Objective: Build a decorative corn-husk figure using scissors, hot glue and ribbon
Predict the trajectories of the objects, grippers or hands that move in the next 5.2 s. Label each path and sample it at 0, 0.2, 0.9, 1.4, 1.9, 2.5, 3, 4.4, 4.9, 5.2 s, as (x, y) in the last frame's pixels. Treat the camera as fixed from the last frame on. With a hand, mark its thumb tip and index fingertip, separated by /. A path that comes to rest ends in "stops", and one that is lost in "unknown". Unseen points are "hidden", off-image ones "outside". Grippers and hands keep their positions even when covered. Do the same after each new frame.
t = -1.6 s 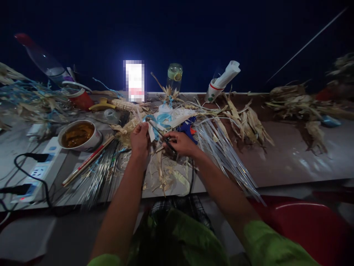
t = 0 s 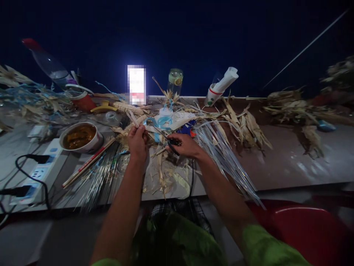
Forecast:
black-handled scissors: (168, 139) (168, 139) (168, 140) (179, 128) (184, 123) (183, 124) (181, 124) (163, 134) stops
small pale corn-husk strip: (142, 126) (142, 126) (142, 125) (149, 126) (162, 131) (162, 128) (153, 124) (149, 124) stops
left hand: (145, 127)/(143, 129) (145, 127)/(144, 128) (145, 127)/(143, 128) (149, 126)/(148, 130) (169, 133)/(163, 131) (169, 133)/(168, 133) (164, 131)/(159, 132) (160, 127)/(155, 128) (159, 127)/(154, 130) (161, 128)/(157, 128)
right hand: (166, 148)/(165, 140) (166, 148)/(165, 140) (167, 148)/(165, 141) (171, 131)/(173, 125) (176, 127)/(183, 118) (175, 127)/(181, 119) (174, 129)/(180, 119) (160, 141)/(159, 133) (158, 144)/(160, 134) (160, 141)/(161, 132)

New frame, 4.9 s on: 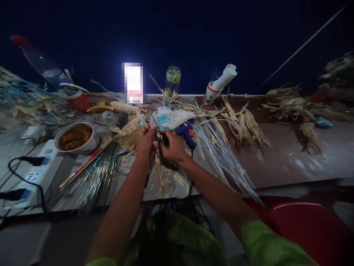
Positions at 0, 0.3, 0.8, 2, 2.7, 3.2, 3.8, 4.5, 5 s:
black-handled scissors: (161, 134) (162, 133) (162, 133) (162, 133) (166, 128) (177, 123) (176, 126) (168, 134) (161, 141)
small pale corn-husk strip: (146, 123) (147, 123) (148, 123) (148, 123) (144, 123) (156, 125) (147, 123) (140, 120) (138, 122)
left hand: (157, 126)/(152, 129) (159, 128)/(155, 128) (160, 128)/(156, 128) (159, 128)/(156, 131) (155, 126)/(151, 130) (166, 133)/(162, 133) (159, 127)/(155, 128) (150, 126)/(149, 127) (145, 125)/(144, 128)
right hand: (156, 144)/(159, 134) (159, 141)/(159, 132) (161, 140)/(160, 132) (160, 140)/(160, 132) (164, 136)/(167, 128) (169, 126)/(174, 117) (170, 127)/(174, 121) (166, 141)/(166, 131) (158, 150)/(161, 143)

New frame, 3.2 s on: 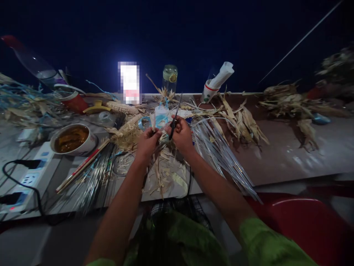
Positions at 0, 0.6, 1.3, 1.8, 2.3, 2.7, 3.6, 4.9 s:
black-handled scissors: (174, 123) (173, 126) (165, 134) (159, 141) (158, 141) (158, 141) (164, 133) (162, 138)
small pale corn-husk strip: (153, 125) (143, 123) (137, 121) (135, 122) stops
left hand: (163, 133)/(159, 133) (156, 127)/(152, 128) (147, 126)/(146, 127) (142, 126)/(141, 128) (143, 125)/(142, 128) (142, 125)/(140, 128) (143, 126)/(138, 127) (143, 126)/(141, 125)
right hand: (166, 126)/(171, 117) (167, 127)/(171, 121) (163, 141)/(164, 131) (156, 150)/(159, 143) (154, 149)/(158, 143) (155, 147)/(158, 141) (165, 143)/(166, 132) (160, 147)/(157, 140)

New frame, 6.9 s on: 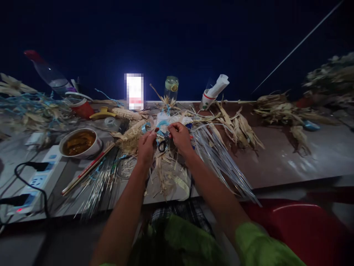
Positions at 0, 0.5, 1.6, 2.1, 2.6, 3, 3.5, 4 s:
small pale corn-husk strip: (152, 127) (158, 128) (165, 130) (153, 125) (146, 122) stops
blue hot glue gun: (188, 128) (188, 128) (188, 128) (188, 128) (188, 128) (188, 128) (184, 133) (213, 98)
broad pale corn husk: (178, 124) (178, 124) (178, 124) (178, 124) (178, 124) (178, 124) (178, 124) (195, 104)
left hand: (155, 132)/(158, 132) (159, 133)/(160, 129) (166, 137)/(161, 136) (157, 133)/(152, 133) (148, 130)/(144, 131) (146, 130)/(143, 131) stops
right hand: (169, 126)/(168, 128) (171, 130)/(169, 123) (175, 123)/(181, 114) (186, 118)/(187, 114) (183, 120)/(183, 122) (192, 132)/(192, 133) (188, 143)/(191, 133) (205, 117)/(207, 106)

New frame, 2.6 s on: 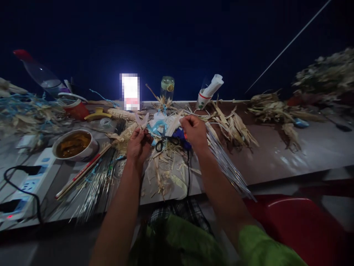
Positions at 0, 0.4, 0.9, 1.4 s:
blue hot glue gun: (180, 135) (180, 135) (181, 134) (208, 99)
broad pale corn husk: (173, 124) (173, 124) (173, 124) (191, 104)
right hand: (179, 120)/(179, 122) (189, 132)/(189, 132) (185, 142)/(187, 132) (200, 116)/(203, 105)

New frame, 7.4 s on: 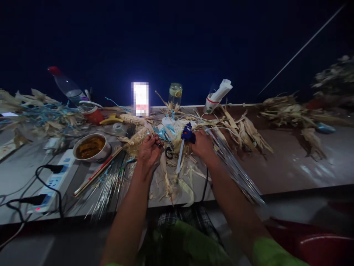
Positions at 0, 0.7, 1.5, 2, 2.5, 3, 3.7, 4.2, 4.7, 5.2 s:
small pale corn-husk strip: (150, 131) (154, 130) (160, 134) (165, 135) (168, 136) (168, 135) (167, 136) (169, 134) (171, 137) (171, 137)
broad pale corn husk: (178, 133) (184, 125) stops
left hand: (157, 137)/(153, 137) (158, 137)/(155, 137) (164, 139)/(160, 138) (167, 140)/(163, 139) (164, 139)/(164, 139) (166, 140)/(162, 139) (168, 140)/(164, 139) (166, 140)/(162, 139) (173, 143)/(170, 141) (170, 145)/(173, 142)

